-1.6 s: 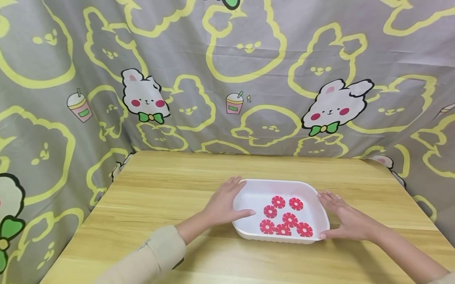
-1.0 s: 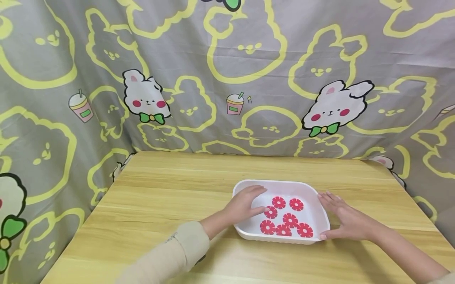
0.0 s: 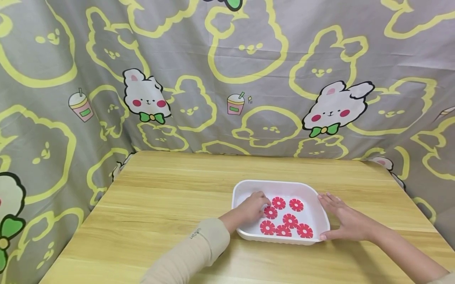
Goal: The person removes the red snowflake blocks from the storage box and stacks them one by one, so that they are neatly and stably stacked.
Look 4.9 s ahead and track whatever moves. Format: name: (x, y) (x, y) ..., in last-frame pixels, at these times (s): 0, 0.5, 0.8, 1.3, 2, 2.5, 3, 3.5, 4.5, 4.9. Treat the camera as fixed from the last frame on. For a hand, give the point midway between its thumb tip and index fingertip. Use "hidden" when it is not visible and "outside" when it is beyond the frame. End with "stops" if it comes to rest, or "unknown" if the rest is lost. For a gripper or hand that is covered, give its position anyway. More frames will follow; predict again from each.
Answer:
red snowflake block: (271, 212) (271, 214) (271, 211) (273, 213) (267, 212) (255, 208) (244, 205) (231, 206) (208, 213) (205, 216)
left hand: (269, 212) (270, 216) (269, 215) (272, 216) (265, 214) (253, 210) (242, 206) (228, 208) (205, 217) (203, 221)

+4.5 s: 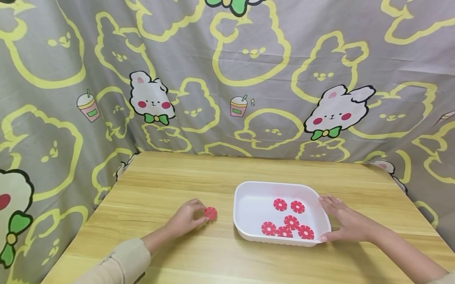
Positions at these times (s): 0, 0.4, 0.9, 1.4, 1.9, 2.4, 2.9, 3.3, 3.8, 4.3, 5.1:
left hand: (207, 217) (205, 221) (205, 221) (212, 210) (229, 206) (249, 209) (267, 211) (277, 216) (271, 227) (268, 228) (267, 228)

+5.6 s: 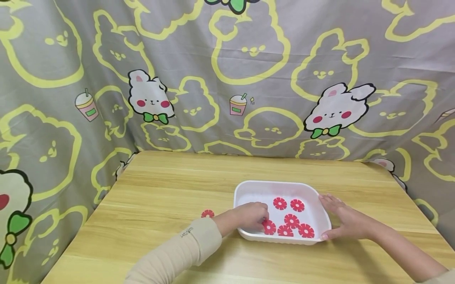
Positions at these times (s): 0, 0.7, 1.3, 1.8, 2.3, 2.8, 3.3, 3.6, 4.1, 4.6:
red snowflake block: (269, 227) (262, 219) (253, 213) (243, 209) (231, 207) (217, 210) (209, 215) stops
left hand: (267, 228) (261, 220) (251, 214) (242, 210) (228, 208) (214, 214) (207, 219) stops

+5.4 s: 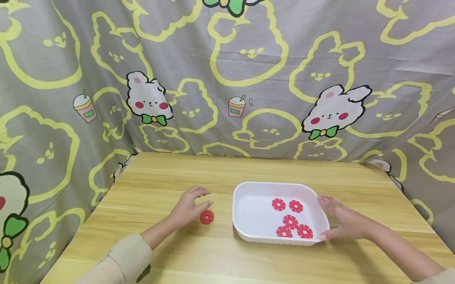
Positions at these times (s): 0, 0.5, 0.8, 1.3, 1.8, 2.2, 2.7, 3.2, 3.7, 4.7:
red snowflake block: (279, 204) (279, 204) (279, 204) (279, 204) (279, 204) (279, 204) (279, 204) (279, 204) (275, 207) (264, 213)
left hand: (212, 200) (236, 198) (247, 197) (265, 197) (277, 198) (280, 202) (275, 209) (275, 209) (272, 211) (262, 216)

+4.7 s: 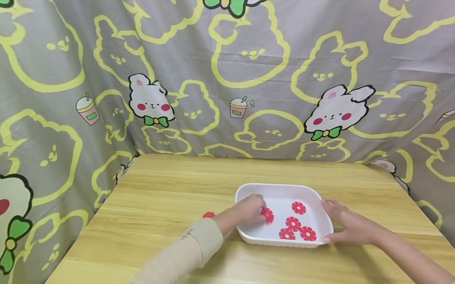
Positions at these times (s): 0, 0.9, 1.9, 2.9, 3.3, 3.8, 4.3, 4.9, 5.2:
red snowflake block: (267, 215) (256, 215) (235, 210) (212, 214) (210, 216) stops
left hand: (264, 218) (254, 218) (233, 212) (209, 218) (207, 220) (206, 222) (207, 222) (207, 222) (205, 216)

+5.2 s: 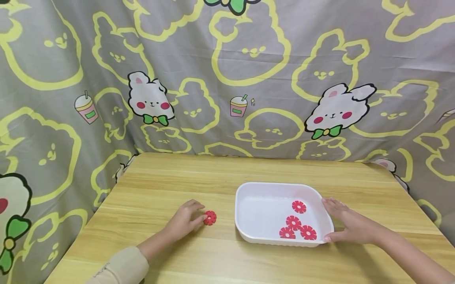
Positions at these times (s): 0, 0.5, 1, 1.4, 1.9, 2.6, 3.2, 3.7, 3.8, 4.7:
red snowflake block: (294, 222) (294, 222) (294, 222) (294, 222) (294, 222) (294, 222) (294, 222) (294, 223) (294, 223) (283, 218)
left hand: (205, 215) (216, 205) (233, 202) (248, 202) (269, 203) (290, 206) (291, 219) (290, 222) (290, 222) (281, 219)

